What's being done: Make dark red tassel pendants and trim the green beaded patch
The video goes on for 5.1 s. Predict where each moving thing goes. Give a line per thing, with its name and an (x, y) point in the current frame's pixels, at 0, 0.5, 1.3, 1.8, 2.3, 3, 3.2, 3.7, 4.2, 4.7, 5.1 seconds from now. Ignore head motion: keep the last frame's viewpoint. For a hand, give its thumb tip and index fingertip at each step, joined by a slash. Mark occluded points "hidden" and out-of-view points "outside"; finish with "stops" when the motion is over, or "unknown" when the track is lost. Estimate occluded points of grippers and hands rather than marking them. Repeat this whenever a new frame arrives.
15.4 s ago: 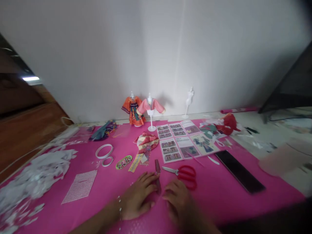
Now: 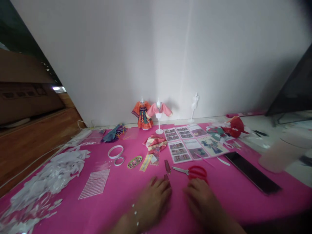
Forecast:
left hand: (172, 203)/(175, 192) (169, 192)/(171, 185) (164, 191)/(167, 184) (165, 192)/(167, 184) (151, 172)/(154, 171) (124, 152)/(124, 155) (123, 160)/(126, 163) (139, 176)/(142, 178) (148, 169)/(151, 165) (147, 170)/(148, 173) (149, 161)/(149, 161)
right hand: (190, 194)/(183, 194) (177, 168)/(170, 168) (177, 177)/(169, 176) (170, 185)/(167, 191) (177, 178)/(171, 180) (181, 172)/(175, 174) stops

